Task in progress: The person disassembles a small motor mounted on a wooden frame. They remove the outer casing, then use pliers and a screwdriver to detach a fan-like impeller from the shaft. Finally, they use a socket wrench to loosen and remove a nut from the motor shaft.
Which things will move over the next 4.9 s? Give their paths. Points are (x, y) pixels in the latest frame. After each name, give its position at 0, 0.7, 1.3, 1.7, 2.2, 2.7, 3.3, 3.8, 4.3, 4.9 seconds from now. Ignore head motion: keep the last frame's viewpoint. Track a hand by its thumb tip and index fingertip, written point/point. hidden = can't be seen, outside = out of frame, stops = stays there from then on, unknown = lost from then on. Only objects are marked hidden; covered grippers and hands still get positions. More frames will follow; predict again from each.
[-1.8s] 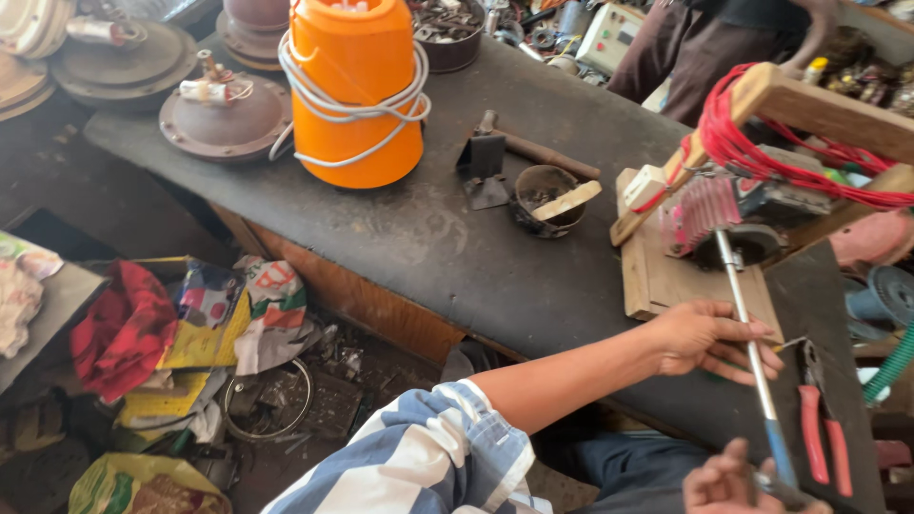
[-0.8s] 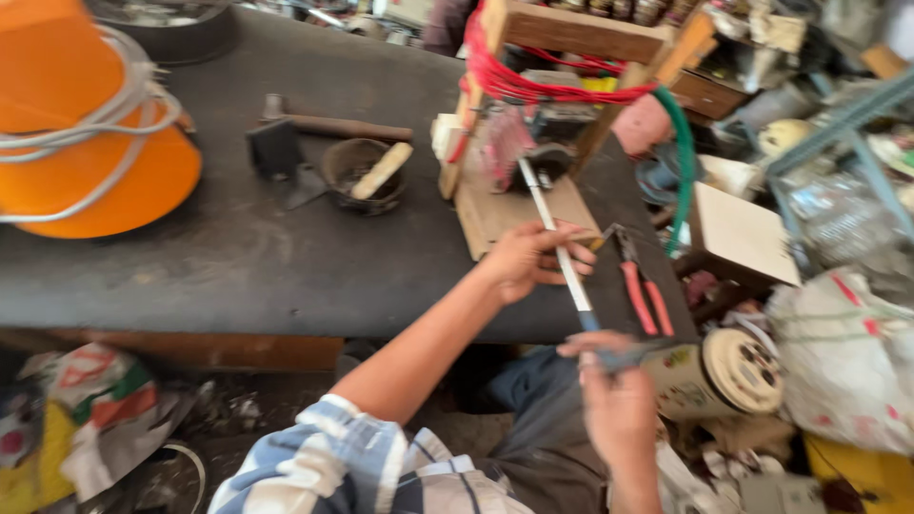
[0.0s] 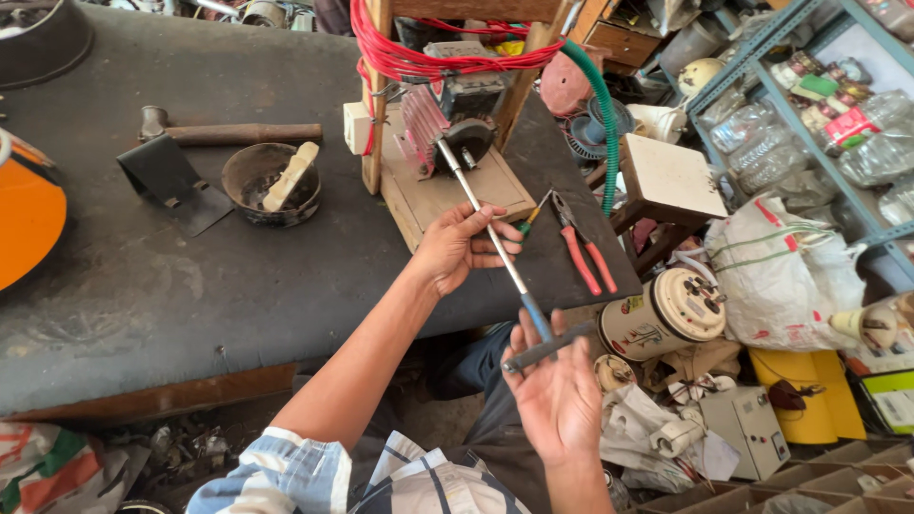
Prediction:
T-handle socket wrench with blue grip: (510, 266) (508, 263) (513, 259) (519, 257) (512, 253) (502, 248) (494, 249) (503, 246) (504, 242) (513, 257)
right hand: (557, 354)/(562, 318) (580, 354)/(582, 316) (573, 359)/(617, 320) (580, 337)/(608, 303) (568, 362)/(588, 332) (555, 342)/(567, 305) (538, 344)/(547, 316) (558, 346)/(571, 328) (561, 350)/(544, 331) (563, 369)/(541, 347)

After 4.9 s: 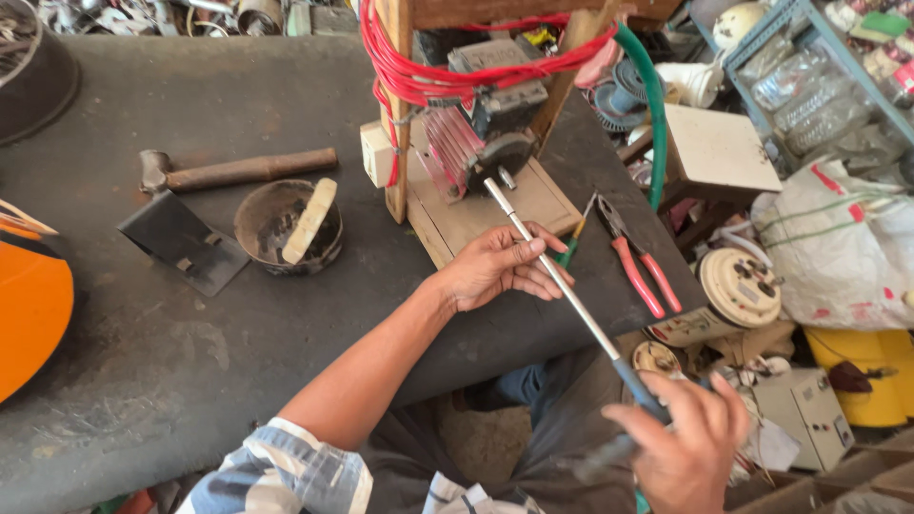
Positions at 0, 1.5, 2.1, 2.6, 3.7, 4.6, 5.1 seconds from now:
T-handle socket wrench with blue grip: (576, 301) (619, 259) (599, 268) (617, 257) (627, 258) (577, 318) (588, 332)
left hand: (538, 240)/(560, 251) (583, 205)/(596, 229) (577, 199)/(603, 197) (578, 204)/(592, 214) (584, 206)/(601, 210) (593, 305)/(598, 321) (595, 346)/(597, 359)
right hand: (644, 429)/(617, 406) (687, 350)/(693, 325) (641, 369)/(635, 351) (678, 386)/(694, 351) (669, 367)/(651, 355) (569, 148)/(567, 161) (532, 146)/(546, 157)

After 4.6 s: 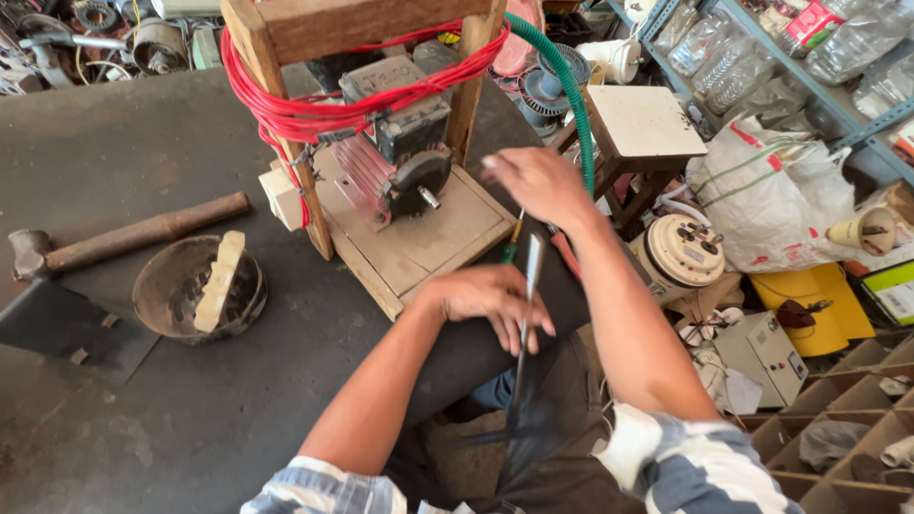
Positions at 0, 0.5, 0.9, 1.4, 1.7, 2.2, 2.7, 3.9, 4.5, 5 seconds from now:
T-handle socket wrench with blue grip: (526, 328) (540, 338) (541, 337) (544, 334) stops
left hand: (538, 314)/(547, 326) (548, 352)/(554, 363) stops
right hand: (488, 158)/(491, 169) (450, 161)/(467, 169) (451, 157)/(465, 165) (449, 158)/(463, 164) (450, 157)/(464, 164) (451, 156)/(461, 163) (451, 158)/(461, 165) (449, 156)/(450, 169) (449, 164)/(460, 162) (449, 164)/(462, 156)

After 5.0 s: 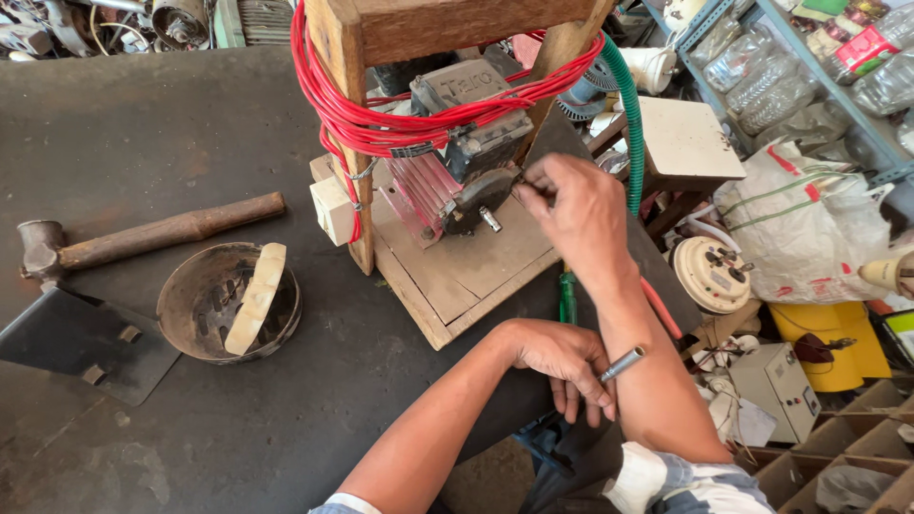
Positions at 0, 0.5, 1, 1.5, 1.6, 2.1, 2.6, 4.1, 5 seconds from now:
right hand: (520, 189)/(536, 180) (518, 190)/(533, 183) (524, 188)/(534, 183) (521, 189)/(539, 180) (519, 192)/(535, 184) (519, 191)/(539, 179) (461, 257)/(445, 239) (455, 222)/(489, 226) (454, 222)/(482, 219)

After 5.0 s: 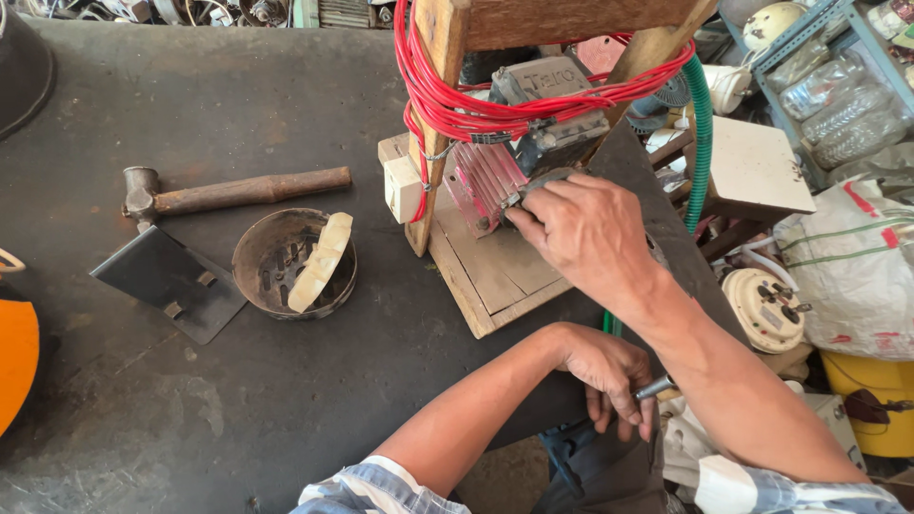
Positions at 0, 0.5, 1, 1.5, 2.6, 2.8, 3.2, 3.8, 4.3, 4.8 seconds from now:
T-handle socket wrench with blue grip: (641, 393) (659, 380) (633, 380) (618, 369) (590, 369) (599, 371) (579, 391) (615, 375) (630, 379) (624, 377)
left hand: (635, 423)/(648, 433) (663, 409)/(677, 421) (614, 292)/(633, 304) (580, 304)/(596, 296) (551, 350)/(553, 316) (553, 390)/(541, 341) (566, 393)/(571, 365) (607, 359)/(616, 350) (612, 357)/(615, 340) (609, 358)/(608, 338)
right hand: (512, 215)/(540, 216) (741, 310)/(740, 292) (677, 488)/(652, 450) (681, 469)/(673, 427) (618, 471)/(631, 442) (636, 469)/(658, 452) (604, 491)/(600, 494) (710, 505)/(695, 467) (684, 510)/(678, 500) (688, 499)/(687, 475)

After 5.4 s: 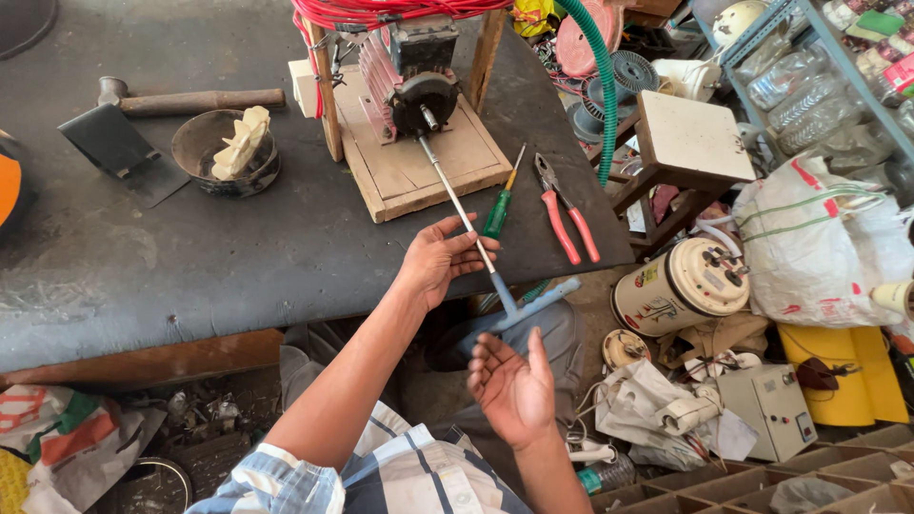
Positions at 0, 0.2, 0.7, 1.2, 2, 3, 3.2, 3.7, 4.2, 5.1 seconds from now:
right hand: (536, 334)/(488, 341) (538, 316)/(518, 303) (505, 350)/(499, 335) (504, 352)/(496, 337) (513, 355)/(514, 343) (525, 339)/(538, 322) (525, 337)/(522, 326) (516, 344)/(519, 335) (507, 317)/(521, 282) (507, 326)/(507, 297)

